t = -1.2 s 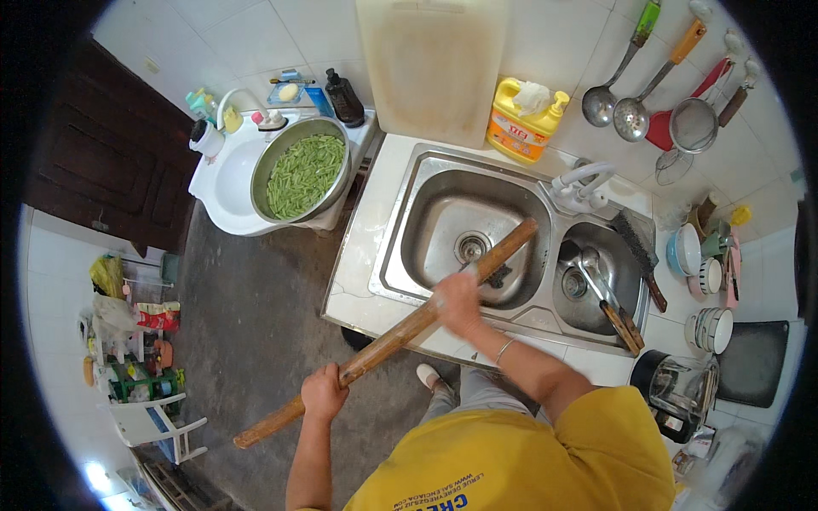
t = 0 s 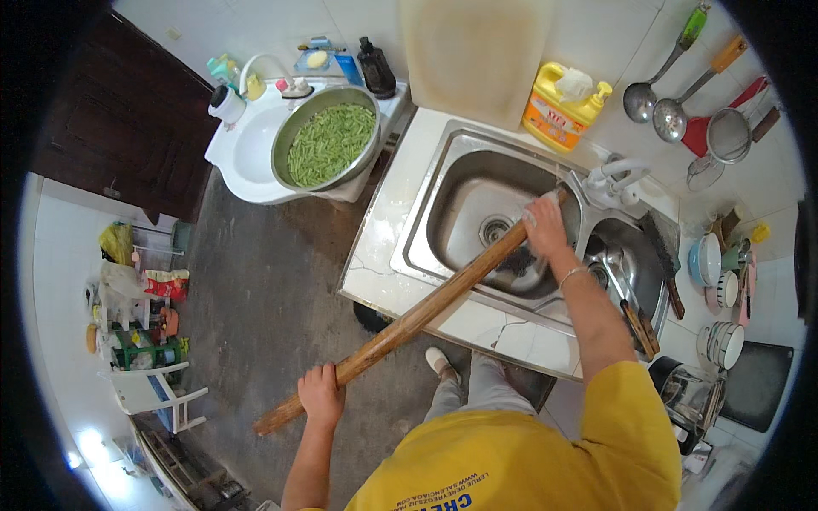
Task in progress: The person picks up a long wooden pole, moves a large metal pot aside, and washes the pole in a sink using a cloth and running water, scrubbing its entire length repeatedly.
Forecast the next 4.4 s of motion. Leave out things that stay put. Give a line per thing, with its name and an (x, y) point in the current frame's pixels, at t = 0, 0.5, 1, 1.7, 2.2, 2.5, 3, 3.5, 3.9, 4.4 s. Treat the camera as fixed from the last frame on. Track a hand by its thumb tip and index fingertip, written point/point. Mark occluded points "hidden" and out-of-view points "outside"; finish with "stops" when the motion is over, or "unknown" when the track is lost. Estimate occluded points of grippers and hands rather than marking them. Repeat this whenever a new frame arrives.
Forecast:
small whitish cloth: (542, 207) (470, 277) (522, 228) (527, 201) (423, 329) (537, 209) (487, 249) (528, 197) (532, 202) (521, 195)
left hand: (345, 384)/(335, 368) (377, 367)/(370, 348) (357, 360)/(354, 348) (394, 388)/(387, 363) (382, 374)/(378, 353) (380, 373)/(377, 352) (356, 387)/(351, 368) (377, 370)/(368, 351) (369, 370)/(365, 348) (387, 384)/(374, 366)
right hand: (521, 221)/(526, 208) (454, 300)/(456, 277) (495, 246)/(503, 232) (511, 216)/(512, 207) (427, 336)/(418, 319) (517, 223)/(519, 220) (472, 266)/(472, 257) (523, 194)/(527, 195) (529, 195)/(525, 203) (513, 189)/(514, 193)

